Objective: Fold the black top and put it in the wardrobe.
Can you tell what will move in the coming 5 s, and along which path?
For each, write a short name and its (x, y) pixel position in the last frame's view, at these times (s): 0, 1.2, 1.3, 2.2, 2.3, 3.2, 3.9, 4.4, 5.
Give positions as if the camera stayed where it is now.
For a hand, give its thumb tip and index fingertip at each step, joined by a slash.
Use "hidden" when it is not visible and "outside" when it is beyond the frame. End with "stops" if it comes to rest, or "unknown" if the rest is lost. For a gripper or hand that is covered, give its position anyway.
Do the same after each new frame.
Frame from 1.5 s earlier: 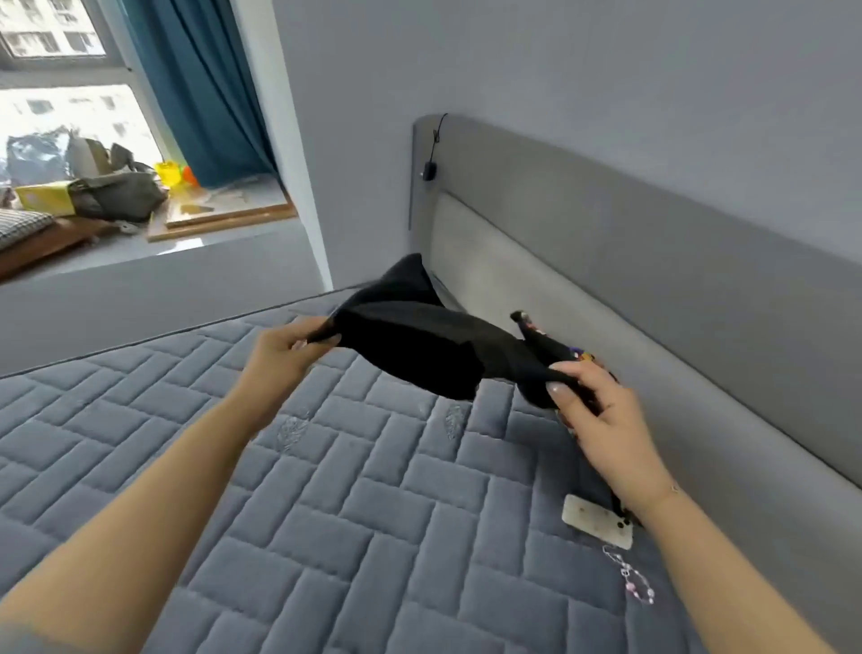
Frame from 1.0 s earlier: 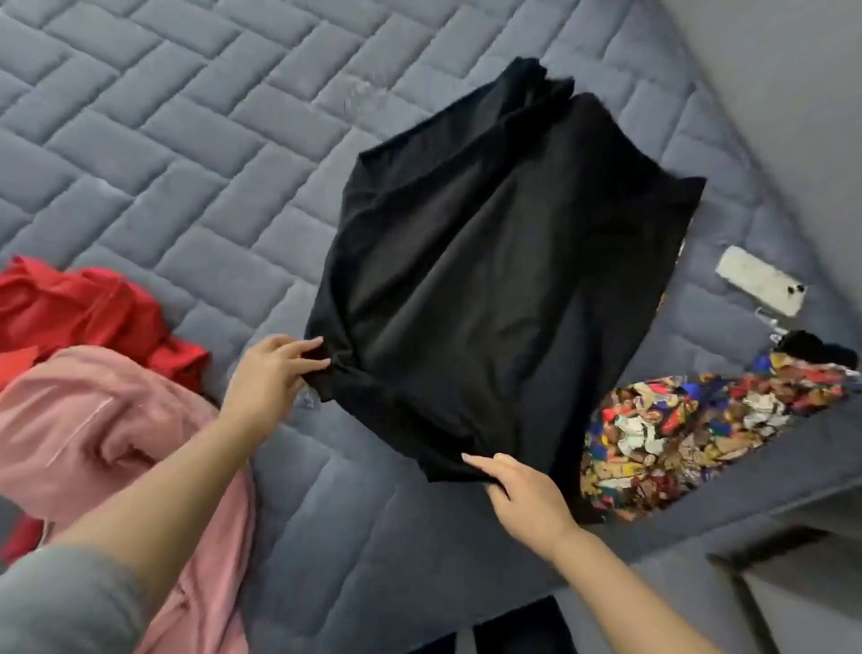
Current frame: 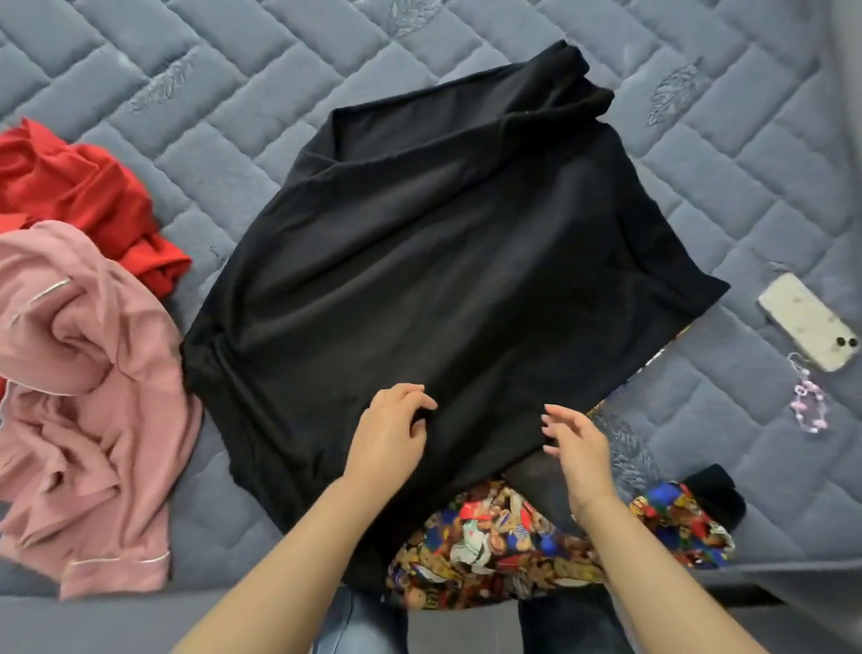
black sweatshirt with teddy bear print: (438, 297) (469, 285) (462, 269) (461, 280) (457, 287) (412, 283) (415, 289) (415, 293) (425, 286)
left hand: (419, 419)/(435, 403) (496, 390)/(491, 404) (469, 348)/(465, 361) (507, 381)/(507, 349) (460, 426)/(470, 390) (272, 459)/(274, 470) (260, 498)/(262, 505) (311, 450)/(312, 463) (362, 437)/(374, 431)
right hand: (551, 429)/(543, 409) (704, 261)/(698, 273) (670, 229)/(657, 245) (628, 337)/(613, 316) (595, 394)/(580, 384) (438, 278)/(443, 247) (468, 392)/(468, 395) (538, 365)/(529, 376) (620, 287)/(608, 281)

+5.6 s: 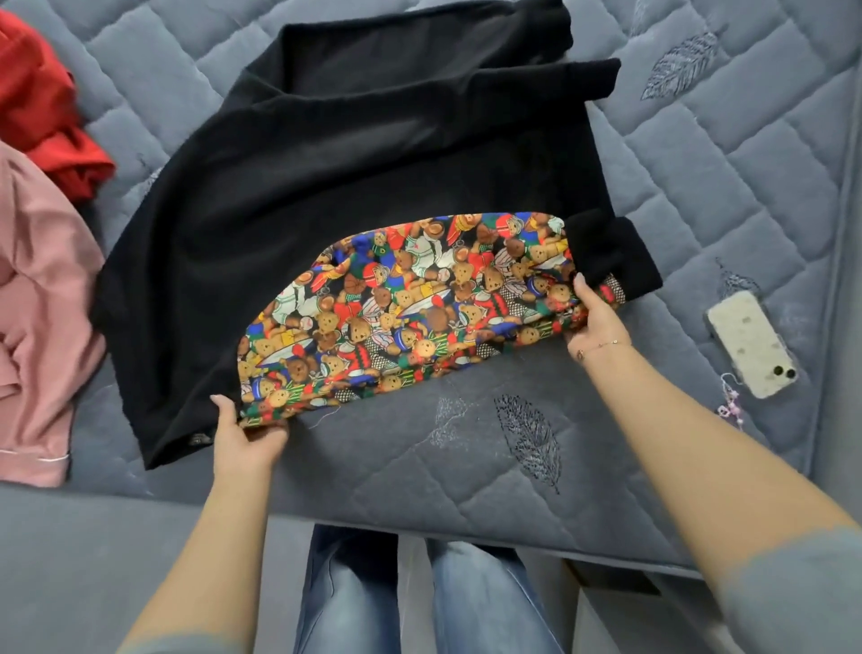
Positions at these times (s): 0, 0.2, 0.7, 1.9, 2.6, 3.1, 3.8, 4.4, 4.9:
black sweatshirt with teddy bear print: (364, 236) (372, 279) (373, 346) (428, 344) (366, 363) (331, 355) (351, 402) (356, 405) (373, 416)
left hand: (221, 384)/(258, 383) (212, 421)/(253, 421) (211, 478)/(190, 491) (412, 325)/(423, 309) (327, 234)/(331, 210) (285, 254)/(275, 241) (168, 328)/(163, 303) (195, 386)/(179, 396) (216, 422)/(220, 424)
right hand: (567, 272)/(562, 285) (578, 367)/(570, 373) (560, 502)/(561, 518) (642, 359)/(636, 331) (510, 271)/(504, 259) (459, 182)/(451, 170) (445, 353)/(446, 356) (471, 371)/(479, 373) (485, 419)/(507, 424)

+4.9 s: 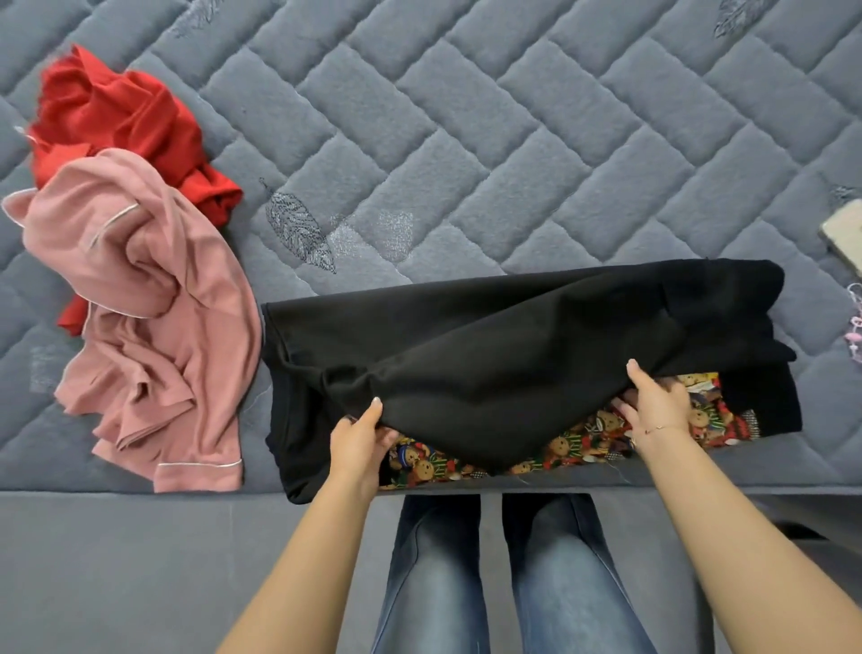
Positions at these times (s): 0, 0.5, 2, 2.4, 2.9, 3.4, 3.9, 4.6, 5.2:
black sweatshirt with teddy bear print: (519, 375) (522, 374) (531, 368) (536, 371) (507, 371) (459, 375) (482, 375) (519, 381) (532, 375)
left hand: (380, 401)/(379, 405) (422, 378)/(407, 378) (406, 346)/(384, 364) (387, 388)/(358, 390) (329, 510)/(316, 469) (296, 460)/(288, 454) (304, 471)/(292, 476) (356, 449)/(327, 401) (585, 377)/(567, 334)
right hand: (627, 361)/(643, 366) (669, 332)/(654, 354) (742, 344)/(733, 358) (658, 379)/(676, 371) (360, 446)/(331, 433) (364, 430)/(368, 415) (436, 490)/(388, 450) (501, 481)/(469, 454) (795, 350)/(774, 359)

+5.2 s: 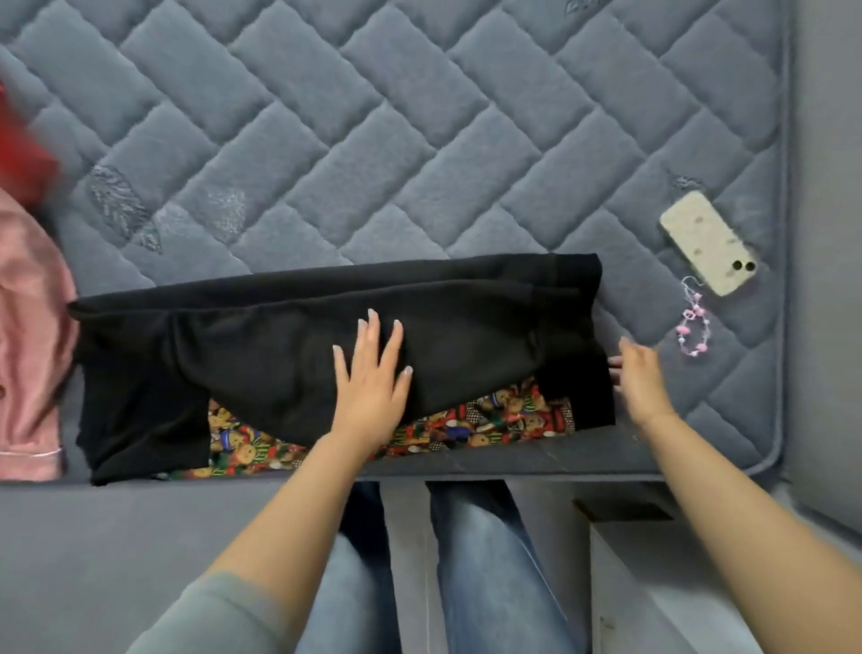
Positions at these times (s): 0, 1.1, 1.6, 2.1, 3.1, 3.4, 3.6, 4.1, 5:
black sweatshirt with teddy bear print: (350, 364) (170, 366) (191, 370) (169, 368) hidden hidden hidden hidden hidden
left hand: (406, 367)/(392, 322) outside/(91, 345) (79, 458)/(97, 462) (81, 422)/(88, 402) unknown
right hand: (618, 341)/(607, 350) (128, 338)/(127, 323) (161, 410)/(134, 390) (139, 443)/(142, 396) unknown

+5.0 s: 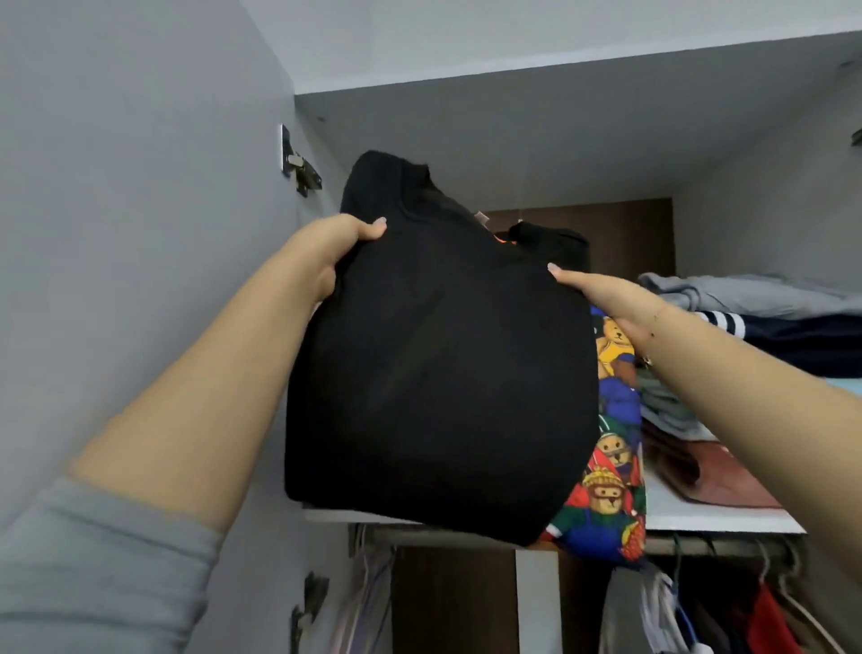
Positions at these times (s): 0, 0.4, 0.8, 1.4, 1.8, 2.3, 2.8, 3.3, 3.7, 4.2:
black sweatshirt with teddy bear print: (458, 371) (408, 398) (415, 416) (415, 427) (410, 408) (449, 414) (554, 401) (523, 412) stops
folded navy fleece garment: (417, 460) (417, 460) (417, 460) (417, 460) (418, 471) (452, 477) (559, 468) (553, 480) (546, 479) (514, 477)
left hand: (394, 226)/(385, 245) (382, 301)/(365, 313) (409, 350)/(396, 339) (489, 409)/(480, 398) (387, 359)/(357, 384) (425, 399)/(401, 434) (512, 384)/(489, 402) (494, 395)/(484, 410) (500, 456)/(474, 425) (430, 433)/(427, 413)
right hand: (547, 270)/(536, 291) (464, 331)/(466, 346) (469, 363)/(468, 379) (493, 408)/(489, 405) (513, 429)/(508, 441) (530, 437)/(530, 450) (677, 423)/(671, 431) (526, 393)/(522, 383) (548, 402)/(540, 380) (574, 447)/(567, 400)

